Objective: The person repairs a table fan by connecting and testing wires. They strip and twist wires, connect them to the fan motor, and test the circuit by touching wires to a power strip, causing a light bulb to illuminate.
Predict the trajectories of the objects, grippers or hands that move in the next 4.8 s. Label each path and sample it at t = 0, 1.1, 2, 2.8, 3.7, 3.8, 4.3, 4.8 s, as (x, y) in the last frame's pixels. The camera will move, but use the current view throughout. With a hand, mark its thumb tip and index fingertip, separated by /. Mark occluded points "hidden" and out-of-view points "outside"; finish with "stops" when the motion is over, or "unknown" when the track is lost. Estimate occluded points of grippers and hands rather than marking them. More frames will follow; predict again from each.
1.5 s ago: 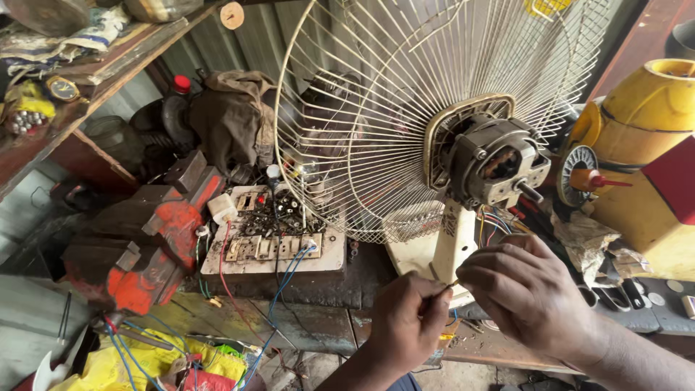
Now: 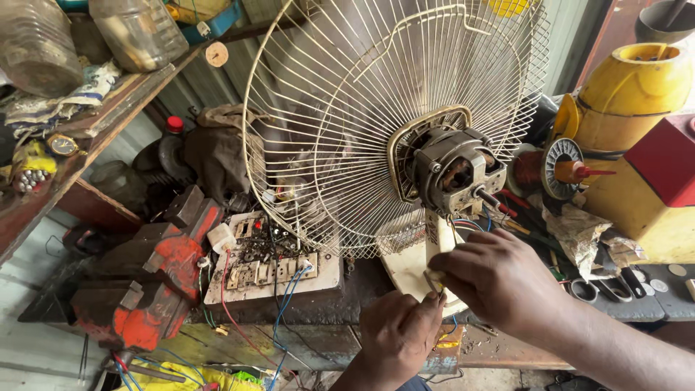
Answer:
piece of yellow insulation tape: hidden hidden (453, 279) (445, 266) stops
thin black motor wire: (453, 234) (485, 275) hidden (478, 250) (460, 246) (459, 248) (445, 250) (439, 238)
left hand: (443, 303)/(437, 294) (438, 302)/(443, 299) (436, 288)/(440, 281) (445, 295)/(450, 287) (441, 306)/(445, 292) (442, 308)/(443, 292) (442, 314)/(441, 299) (480, 367)/(487, 355)
right hand: (442, 281)/(437, 265) (482, 316)/(473, 298) (485, 299)/(486, 273) (473, 298)/(476, 279) (462, 306)/(460, 284) (461, 304)/(460, 287) (458, 296)/(457, 289) (492, 269)/(486, 271)

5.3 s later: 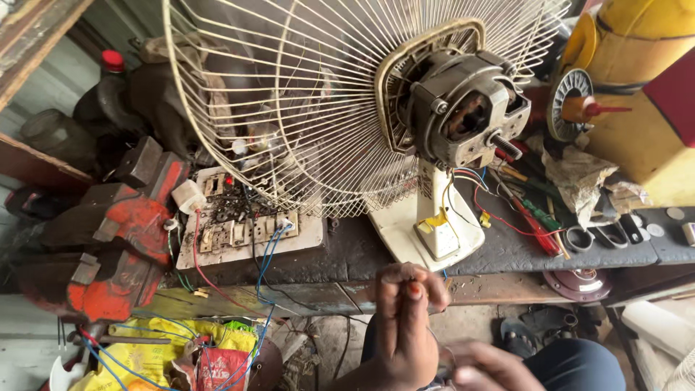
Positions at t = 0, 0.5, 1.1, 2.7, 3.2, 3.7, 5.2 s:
blue test lead wire: (258, 288) (258, 288) (258, 288) (258, 288) (254, 315) (232, 316) (335, 315)
blue test lead wire with red tape: (265, 269) (265, 269) (265, 269) (265, 269) (261, 272) (247, 283) (486, 367)
piece of yellow insulation tape: (435, 220) (435, 220) (525, 242) (152, 390) hidden hidden hidden
left hand: (419, 289)/(427, 275) (447, 248)/(431, 206) (495, 209)/(490, 214) (219, 339)/(204, 336) (108, 306)/(128, 303) (111, 387)/(149, 372) outside
right hand: (458, 376)/(446, 356) (608, 251)/(631, 247) (461, 253)/(460, 234) unknown

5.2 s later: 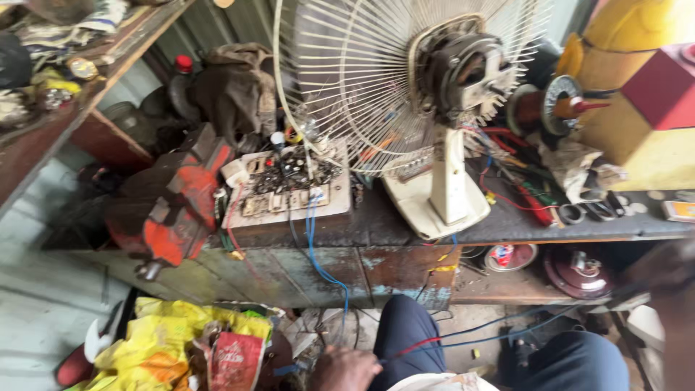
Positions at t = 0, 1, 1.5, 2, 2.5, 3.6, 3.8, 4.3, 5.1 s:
blue test lead wire: (343, 299) (518, 256) (413, 254) (447, 230) (450, 236) (439, 208) (437, 207) stops
blue test lead wire with red tape: (478, 328) (546, 284) (603, 265) (540, 239) (494, 238) (494, 211) (491, 211) (526, 190) (505, 191)
left hand: (379, 371)/(368, 367) (539, 292)/(536, 296) (496, 265)/(499, 263) (445, 248)/(447, 231) (440, 251)/(444, 234) (430, 222)/(434, 211) stops
right hand: outside/(684, 264) (485, 352)/(475, 332) (582, 274)/(566, 261) (548, 277)/(548, 251) (519, 261)/(510, 240) (506, 236)/(503, 216) (504, 237)/(501, 218) (528, 217)/(529, 200) (510, 214)/(511, 197)

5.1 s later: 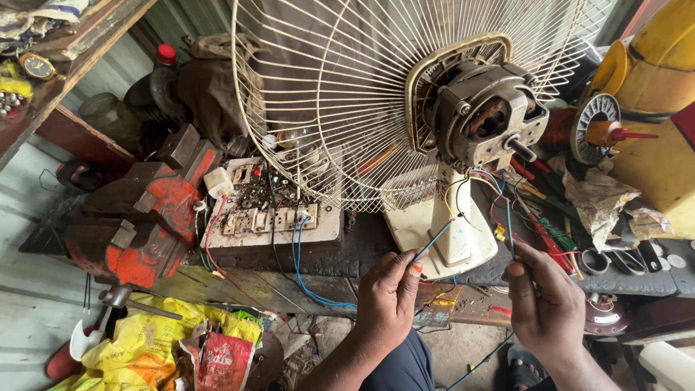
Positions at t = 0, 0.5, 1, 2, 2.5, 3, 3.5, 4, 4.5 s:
blue test lead wire: (430, 243) (429, 248) (451, 274) (449, 258) (449, 258) (450, 282) (438, 250) stops
blue test lead wire with red tape: (510, 230) (505, 228) (501, 226) (503, 226) (502, 223) stops
left hand: (417, 264)/(422, 250) (416, 268)/(422, 255) (434, 295)/(442, 274) (437, 279)/(443, 265) (435, 281)/(442, 264) (443, 301)/(449, 277) (424, 270)/(429, 253) (423, 265)/(428, 251) (425, 270)/(430, 256)
right hand: (515, 265)/(518, 243) (508, 261)/(510, 240) (504, 260)/(506, 239) (504, 261)/(507, 241) (499, 256)/(500, 236) stops

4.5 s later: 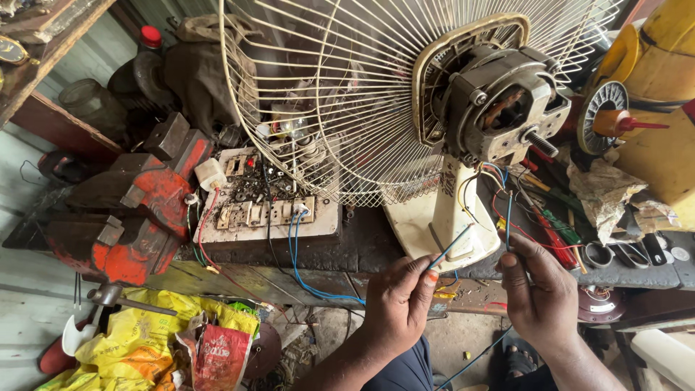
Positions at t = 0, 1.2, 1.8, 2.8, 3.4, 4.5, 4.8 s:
blue test lead wire: (446, 250) (439, 240) (438, 240) (392, 243) (378, 238) (389, 249) (385, 252)
blue test lead wire with red tape: (508, 220) (517, 248) (485, 254) (542, 214) (539, 215) (417, 243) (419, 243)
left hand: (433, 272)/(438, 257) (426, 261)/(431, 245) (426, 261)/(431, 245) (388, 262)/(385, 263) (384, 256)/(384, 256) (389, 259)/(393, 266) (387, 263)/(392, 269)
right hand: (506, 258)/(509, 235) (509, 279)/(510, 256) (484, 282)/(488, 263) (536, 245)/(545, 230) (538, 246)/(545, 230) (410, 258)/(408, 246) (415, 255)/(414, 243)

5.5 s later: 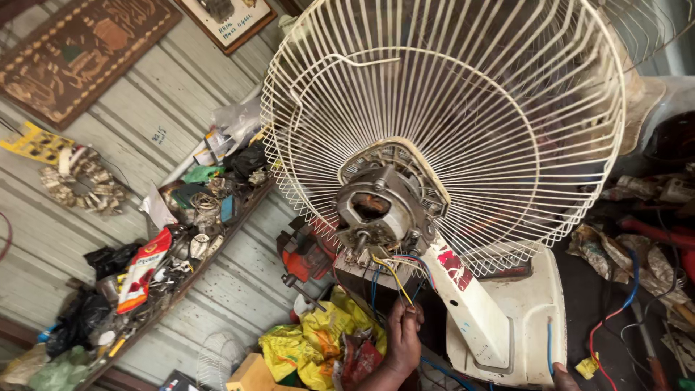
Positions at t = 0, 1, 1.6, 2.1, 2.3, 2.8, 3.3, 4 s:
blue test lead wire: (415, 296) (396, 295) (441, 315) (448, 313) (452, 312) (460, 310) (454, 305) (433, 318)
blue test lead wire with red tape: (549, 348) outside (447, 320) (492, 331) (520, 349) (488, 328) (456, 307) (551, 311)
left hand: (411, 308)/(419, 316) (389, 313)/(393, 316) (505, 365)/(506, 359) unknown
right hand: (532, 351)/(541, 339) (639, 343)/(661, 327) (611, 358)/(640, 344) outside/(633, 377) outside (614, 373)/(624, 356) (572, 343)/(591, 335) (537, 345)/(553, 330)

